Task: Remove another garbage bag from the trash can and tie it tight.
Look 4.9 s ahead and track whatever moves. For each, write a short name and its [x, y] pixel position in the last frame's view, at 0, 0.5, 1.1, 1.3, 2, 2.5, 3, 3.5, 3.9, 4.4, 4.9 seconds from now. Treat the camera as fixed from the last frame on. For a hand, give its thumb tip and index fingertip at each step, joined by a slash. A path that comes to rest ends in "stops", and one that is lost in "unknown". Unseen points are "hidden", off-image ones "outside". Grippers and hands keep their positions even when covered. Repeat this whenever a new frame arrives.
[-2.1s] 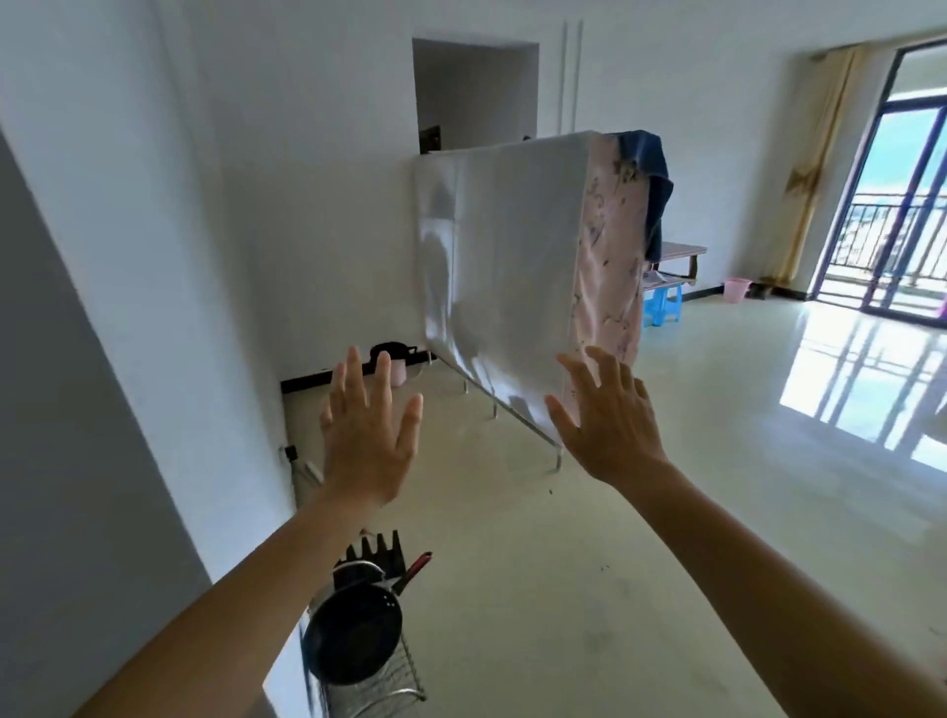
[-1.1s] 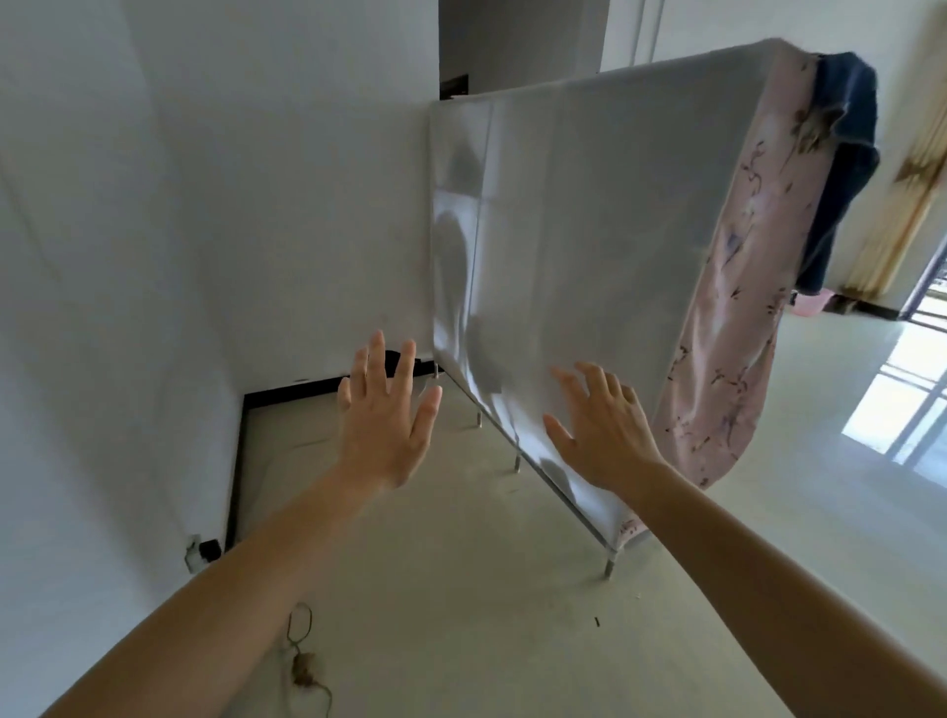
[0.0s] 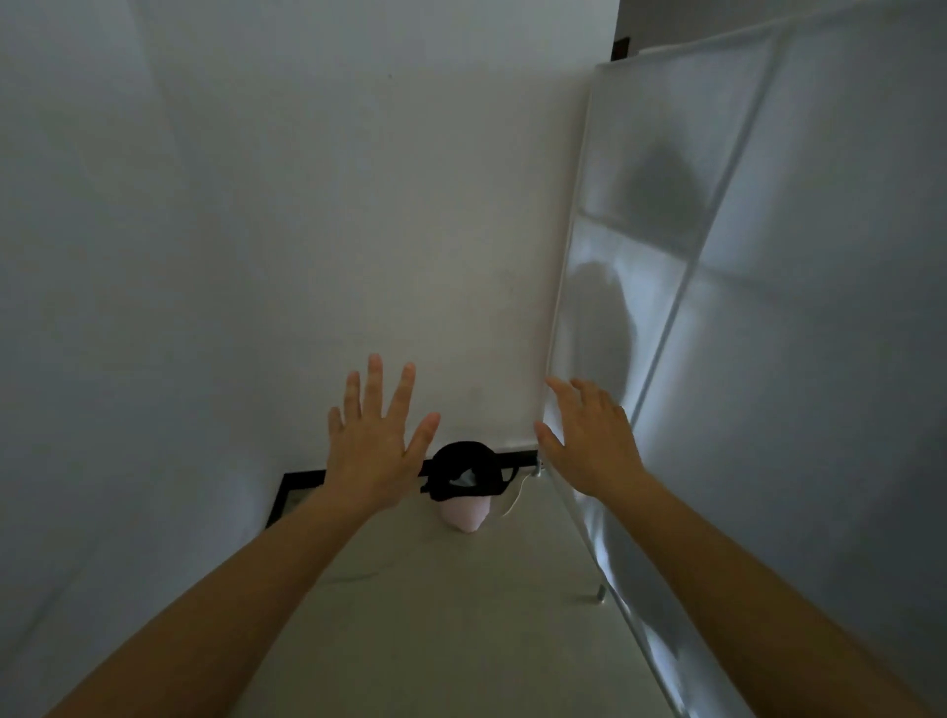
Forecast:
black plastic garbage bag: [465, 471] [465, 471] [465, 471] [465, 471] [465, 471] [469, 460] [469, 459] [463, 457] [458, 450] [468, 456] [464, 455]
left hand: [431, 416]/[403, 363] [465, 313]/[451, 287] [427, 319]/[419, 305] [432, 350]/[422, 341] [425, 470]/[417, 486] [444, 460]/[448, 464] [448, 445]/[446, 444] [452, 432]/[449, 430] [445, 427]/[440, 418] [455, 465]/[447, 444] [449, 430]/[454, 432]
right hand: [539, 422]/[554, 377] [519, 312]/[531, 292] [476, 328]/[489, 315] [477, 365]/[490, 355] [494, 460]/[517, 470] [490, 457]/[497, 461] [494, 462]/[497, 459] [485, 439]/[487, 449] [480, 413]/[482, 415] [484, 463]/[495, 444] [483, 446]/[481, 446]

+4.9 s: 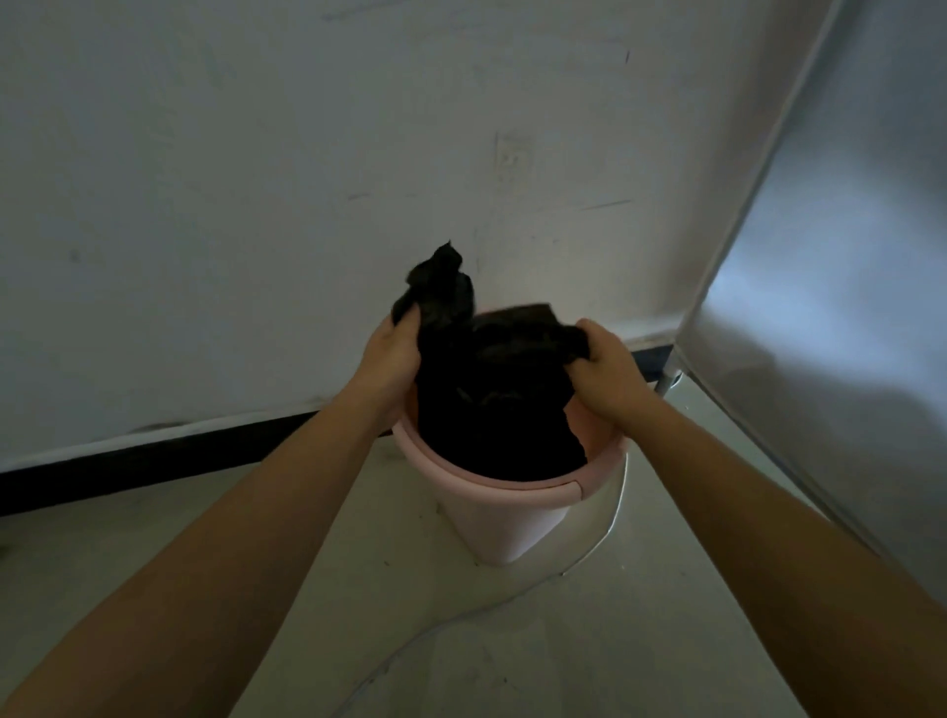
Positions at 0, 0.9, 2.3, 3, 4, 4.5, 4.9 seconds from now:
black plastic garbage bag: [496, 392] [117, 272] [175, 609] [168, 587] [202, 602] [178, 593] [168, 579]
left hand: [428, 297]/[447, 306] outside [139, 425]/[164, 447] [180, 469]/[174, 475] [191, 463]/[236, 484] [198, 482]/[193, 464] [195, 487]/[188, 473]
right hand: [565, 352]/[559, 351] outside/[111, 15] [231, 517]/[259, 523] [284, 447]/[268, 467] [281, 374]/[270, 400] [252, 519]/[279, 485] [263, 475]/[272, 492]

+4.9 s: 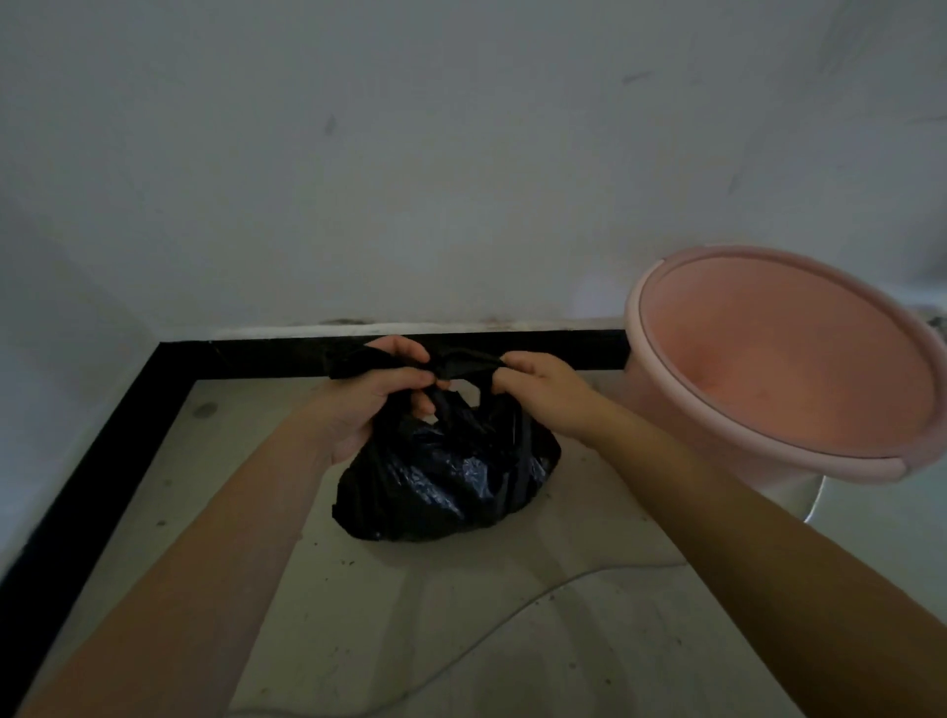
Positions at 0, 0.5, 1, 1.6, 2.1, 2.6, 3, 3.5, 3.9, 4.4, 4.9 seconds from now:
black plastic garbage bag: [448, 465] [455, 472] [455, 469] [465, 468] [442, 438] [457, 484] [450, 497] [459, 499] [458, 509] [466, 508] [475, 526]
left hand: [429, 381]/[429, 365] [408, 375]/[385, 356] [383, 360]/[381, 390] [391, 421]/[395, 442] [353, 323]/[403, 365] [403, 390]/[396, 382] [396, 388]/[415, 392] [419, 438]/[422, 412] [397, 388]/[419, 402] [450, 444]/[460, 440] [432, 395]/[447, 427]
right hand: [489, 383]/[499, 401] [484, 421]/[477, 441] [510, 340]/[494, 365] [518, 409]/[520, 430] [505, 357]/[482, 372] [491, 402]/[496, 415] [485, 407]/[479, 411] [465, 422]/[473, 413] [460, 451]/[460, 432] [463, 445]/[459, 448] [470, 407]/[467, 400]

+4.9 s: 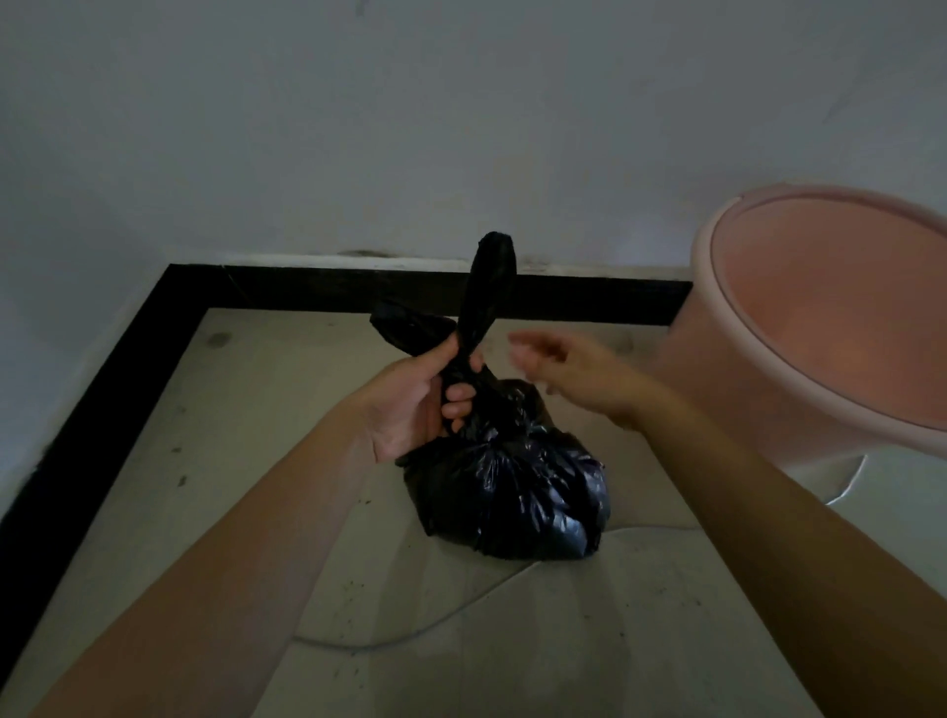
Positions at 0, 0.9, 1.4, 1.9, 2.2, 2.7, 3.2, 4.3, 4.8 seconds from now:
black plastic garbage bag: [506, 477] [491, 459] [496, 444] [489, 459] [491, 463] [480, 460] [484, 457] [504, 443] [596, 69]
left hand: [466, 334]/[483, 370] [442, 337]/[427, 367] [473, 398]/[432, 374] [452, 381]/[445, 366] [460, 376]/[473, 355] [455, 378]/[458, 355] [461, 390]/[458, 371] [458, 413]/[460, 422] outside/[459, 41]
right hand: [510, 349]/[502, 343] [536, 360]/[532, 382] [521, 396]/[513, 349] [492, 410]/[489, 404] [488, 415]/[493, 407] [491, 429]/[479, 408] [502, 410]/[492, 403] [532, 420]/[562, 401] outside

